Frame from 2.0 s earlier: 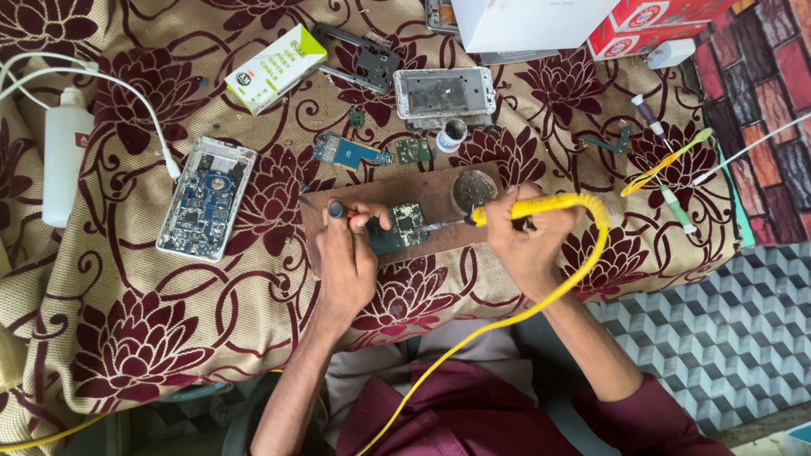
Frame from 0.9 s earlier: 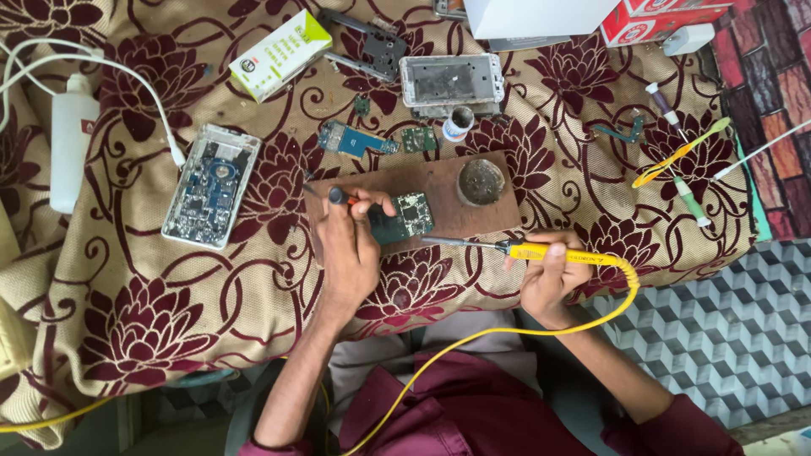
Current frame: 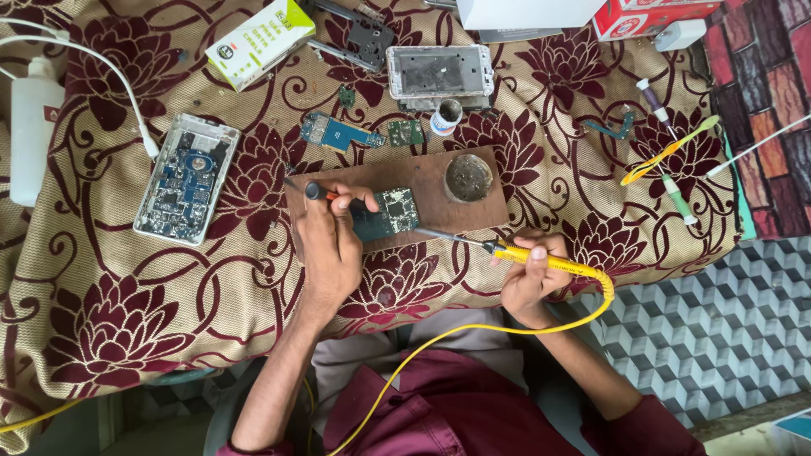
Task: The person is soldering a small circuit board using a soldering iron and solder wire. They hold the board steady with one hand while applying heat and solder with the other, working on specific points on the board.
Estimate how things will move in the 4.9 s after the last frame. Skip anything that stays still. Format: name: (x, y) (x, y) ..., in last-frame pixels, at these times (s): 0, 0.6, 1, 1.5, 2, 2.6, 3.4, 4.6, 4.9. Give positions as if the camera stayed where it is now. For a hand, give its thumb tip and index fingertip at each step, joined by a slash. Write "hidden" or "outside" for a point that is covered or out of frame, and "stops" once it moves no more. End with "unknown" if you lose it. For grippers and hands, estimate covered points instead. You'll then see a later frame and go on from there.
left hand: (334, 196)/(345, 181) (336, 191)/(338, 175) (332, 196)/(334, 170) (334, 191)/(342, 183) (335, 193)/(342, 186) (333, 191)/(334, 169) (330, 195)/(332, 171) (331, 197)/(310, 166) (331, 194)/(329, 171)

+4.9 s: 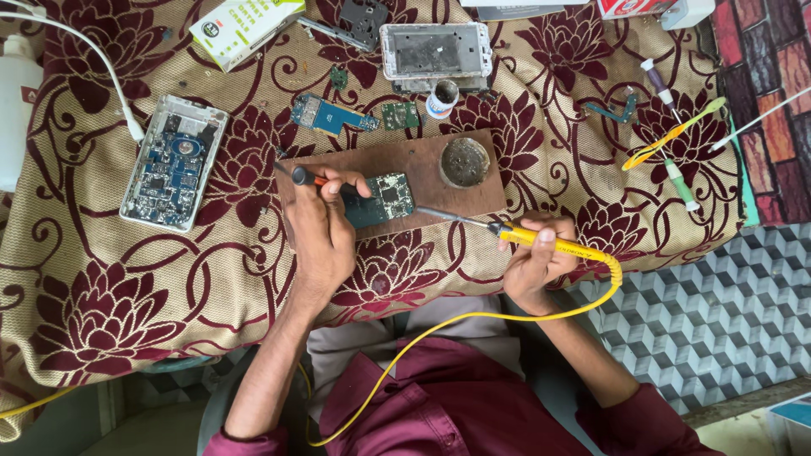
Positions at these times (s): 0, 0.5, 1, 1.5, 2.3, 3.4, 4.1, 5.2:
yellow soldering iron: (523, 237) (510, 244) (510, 246) (509, 246) (508, 242) (514, 235) (508, 241) (506, 246)
left hand: (325, 182)/(323, 158) (328, 182)/(334, 176) stops
right hand: (546, 231)/(529, 227) (526, 247)/(514, 235) (527, 248)/(516, 238) (523, 245)/(513, 238) (523, 240)/(511, 231) (532, 230)/(514, 226) (525, 237)/(509, 227) (521, 243)/(512, 235)

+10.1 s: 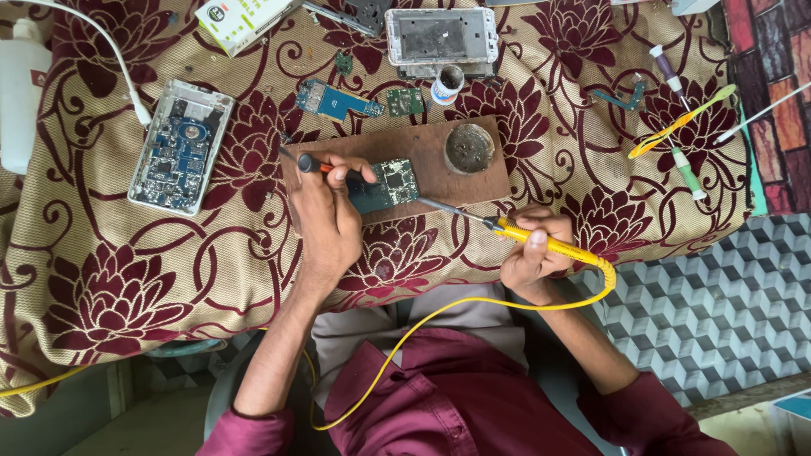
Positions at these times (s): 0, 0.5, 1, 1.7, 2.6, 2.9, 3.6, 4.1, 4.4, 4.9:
yellow soldering iron: (520, 234) (515, 234) (510, 237) (487, 241) (520, 234) (516, 229) (509, 231) (509, 233) (503, 235) (502, 233)
orange screwdriver with dark cap: (310, 163) (309, 165) (311, 161) (307, 165) (309, 174) (310, 178) (314, 184) stops
left hand: (329, 165)/(337, 162) (327, 167)/(337, 156) (332, 168)/(339, 162) (323, 171)/(333, 160) (323, 179)/(331, 159) (325, 182)/(336, 169) (328, 190)/(341, 177) stops
right hand: (535, 233)/(525, 222) (528, 234)/(524, 223) (520, 238)/(523, 226) (492, 236)/(499, 234) (522, 243)/(522, 218) (524, 227)/(513, 218) (517, 234)/(508, 222) (521, 233)/(512, 223) (512, 237)/(504, 228) (514, 231)/(506, 224)

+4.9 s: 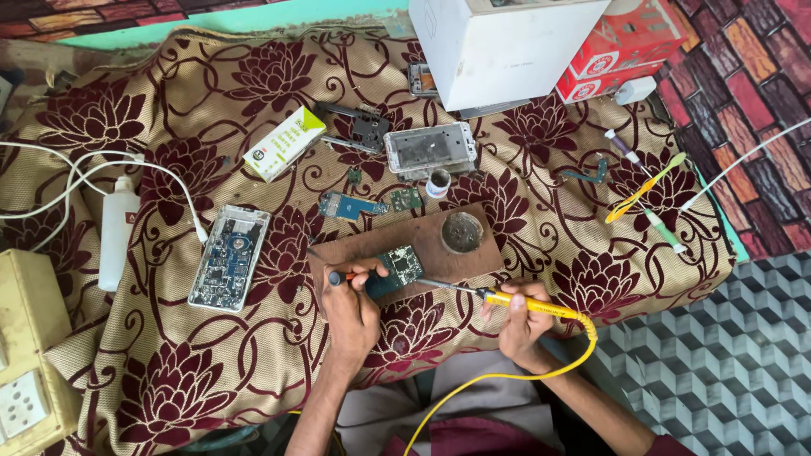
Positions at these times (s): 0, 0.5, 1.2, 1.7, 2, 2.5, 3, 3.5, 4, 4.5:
left hand: (351, 278)/(356, 265) (350, 277)/(354, 268) (350, 279)/(339, 253) (352, 276)/(350, 258) (352, 277)/(354, 263) (349, 276)/(340, 253) (349, 278)/(353, 264) stops

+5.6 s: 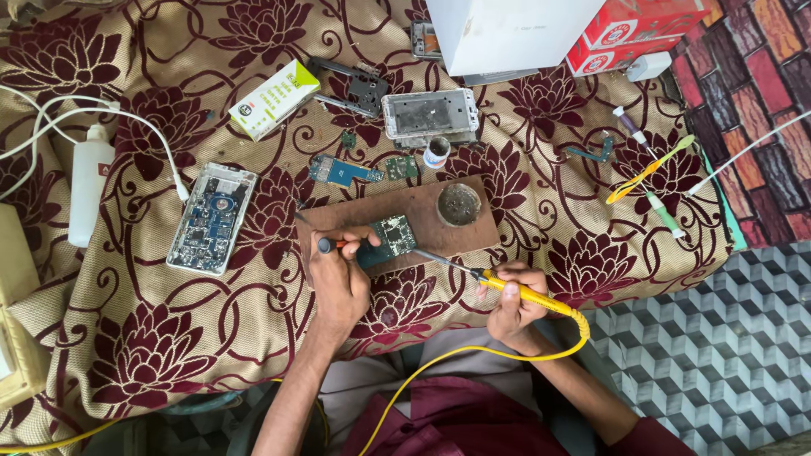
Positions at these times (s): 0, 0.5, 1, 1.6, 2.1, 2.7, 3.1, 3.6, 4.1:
left hand: (343, 246)/(348, 236) (340, 245)/(347, 235) (343, 243)/(347, 230) (343, 243)/(350, 233) (343, 243)/(347, 230) (341, 243)/(346, 230) (342, 241)/(333, 220) (341, 244)/(346, 227) (342, 242)/(347, 232)

